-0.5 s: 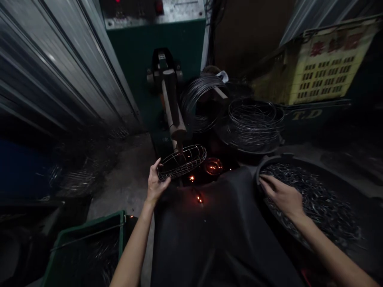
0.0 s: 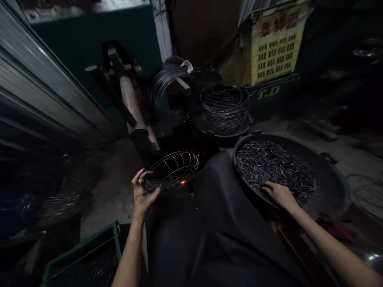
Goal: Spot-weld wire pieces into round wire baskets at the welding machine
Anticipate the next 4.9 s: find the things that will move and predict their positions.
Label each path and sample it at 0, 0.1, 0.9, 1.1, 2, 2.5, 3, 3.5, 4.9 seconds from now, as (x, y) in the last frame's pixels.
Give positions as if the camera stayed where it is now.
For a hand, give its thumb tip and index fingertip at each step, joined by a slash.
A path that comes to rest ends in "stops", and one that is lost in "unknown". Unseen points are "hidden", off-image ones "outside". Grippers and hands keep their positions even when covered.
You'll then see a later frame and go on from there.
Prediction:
round wire basket: (171, 171) (171, 172) (179, 174) (178, 174) (169, 171) (163, 163) (161, 161) (167, 169) (180, 180)
short wire piece: hidden hidden (217, 176) (184, 173) (164, 169) (159, 161) (158, 158) hidden hidden
left hand: (160, 185)/(143, 170) (160, 185)/(144, 170) (167, 183)/(163, 167) (168, 183)/(167, 166) (157, 183)/(153, 167) (153, 175)/(149, 160) (151, 173)/(146, 158) (159, 180)/(144, 167) (172, 188)/(167, 175)
right hand: (263, 186)/(261, 185) (268, 184)/(267, 181) (216, 178)/(215, 175) (185, 177)/(184, 174) (170, 176)/(161, 174) (165, 168)/(159, 166) (163, 164)/(156, 164) (255, 186)/(251, 183) (239, 199)/(235, 198)

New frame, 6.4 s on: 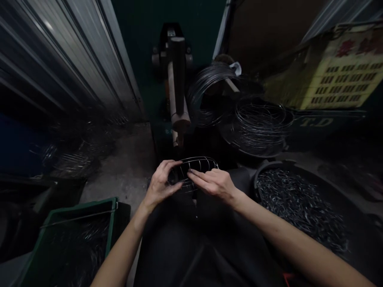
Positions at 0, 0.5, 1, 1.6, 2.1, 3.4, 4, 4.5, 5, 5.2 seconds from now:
round wire basket: (191, 173) (187, 162) (182, 156) (182, 157) (180, 188) (139, 210) (178, 131) (156, 176) (165, 178) (167, 179)
short wire piece: (190, 170) (184, 161) (180, 155) hidden hidden hidden hidden hidden hidden hidden
left hand: (181, 180)/(181, 164) (175, 170)/(173, 156) (173, 162)/(171, 149) (168, 167)/(158, 145) (153, 198)/(160, 191) (132, 179)/(143, 180) (170, 126)/(170, 138) (161, 149)/(169, 157) (168, 151)/(174, 158) (168, 151)/(175, 159)
right hand: (198, 178)/(187, 176) (190, 169)/(181, 167) (187, 161)/(179, 159) (241, 186)/(238, 175) (222, 163)/(218, 160) (189, 192)/(191, 193) (242, 148)/(254, 162) (219, 155)/(216, 156) (194, 140)/(190, 138) (192, 140)/(189, 140)

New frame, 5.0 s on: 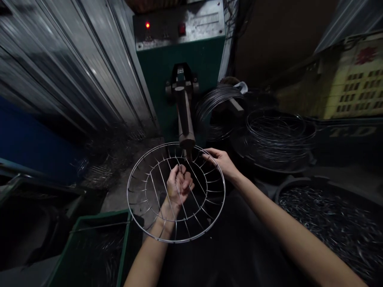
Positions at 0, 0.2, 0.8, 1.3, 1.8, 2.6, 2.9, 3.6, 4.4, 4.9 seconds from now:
round wire basket: (176, 191) (177, 192) (175, 191) (173, 190) (169, 185) (165, 179) (164, 181) (166, 182) (165, 175) (164, 179)
left hand: (178, 166)/(184, 173) (179, 166)/(184, 173) (177, 166)/(182, 174) (175, 165)/(180, 173) (169, 162)/(175, 169) (161, 158)/(168, 165) (163, 158)/(168, 167) (160, 161)/(165, 169) (155, 160)/(161, 165) (155, 162)/(161, 168)
right hand: (202, 156)/(199, 154) (200, 156)/(198, 156) (196, 155)/(196, 154) (201, 160)/(200, 157) (193, 154)/(193, 154) (196, 157)/(196, 156) (200, 160)/(199, 156) (201, 163)/(201, 159) (197, 160)/(197, 159) (200, 165)/(201, 161)

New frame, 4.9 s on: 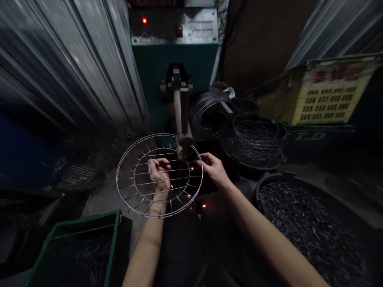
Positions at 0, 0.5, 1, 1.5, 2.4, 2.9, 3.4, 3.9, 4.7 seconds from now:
round wire basket: (160, 175) (160, 170) (159, 168) (157, 167) (159, 168) (159, 170) (160, 172) (160, 176) (161, 178)
left hand: (151, 158)/(156, 164) (150, 156)/(155, 161) (148, 158)/(154, 163) (149, 158)/(153, 162) (147, 160)/(152, 163) (159, 162)/(156, 162) (156, 164)/(155, 166) (166, 173)/(154, 165) (159, 164)/(164, 157)
right hand: (195, 160)/(196, 157) (191, 152)/(192, 153) (193, 153)/(194, 154) (192, 154)/(193, 152) (192, 154)/(193, 154) (197, 163)/(198, 159) (192, 153)/(194, 153) (196, 157)/(197, 153) (190, 153)/(193, 153)

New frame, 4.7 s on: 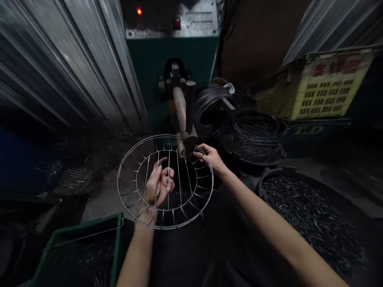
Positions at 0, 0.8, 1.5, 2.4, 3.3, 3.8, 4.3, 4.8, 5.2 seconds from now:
round wire basket: (165, 181) (163, 179) (160, 175) (159, 166) (160, 167) (161, 168) (158, 165) stops
left hand: (163, 166)/(166, 159) (160, 165)/(162, 157) (158, 164)/(160, 157) (154, 158)/(154, 153) (154, 160)/(152, 155) (152, 158)/(161, 161) (152, 157)/(159, 162) stops
right hand: (193, 153)/(196, 153) (201, 158)/(201, 156) (199, 155)/(198, 153) (197, 157)/(197, 156) (196, 157)/(197, 156) (198, 160)/(199, 159) (196, 155)/(197, 154) (195, 155)/(197, 155) (193, 153)/(195, 153)

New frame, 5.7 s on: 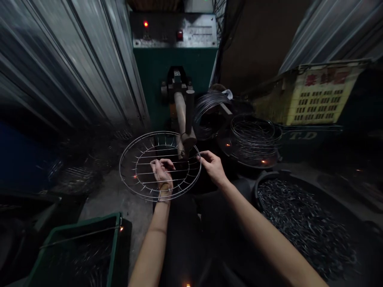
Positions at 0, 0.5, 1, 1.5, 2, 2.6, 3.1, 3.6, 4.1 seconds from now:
round wire basket: (160, 166) (162, 167) (160, 162) (161, 164) (160, 165) (160, 160) (158, 158) (165, 159) (162, 165)
right hand: (198, 158)/(197, 157) (197, 163)/(198, 161) (195, 159)/(196, 159) (195, 159)/(196, 159) (198, 165)/(198, 163) (195, 160)/(195, 159) (230, 193)/(229, 192) (205, 185)/(203, 184) (201, 186)/(202, 185)

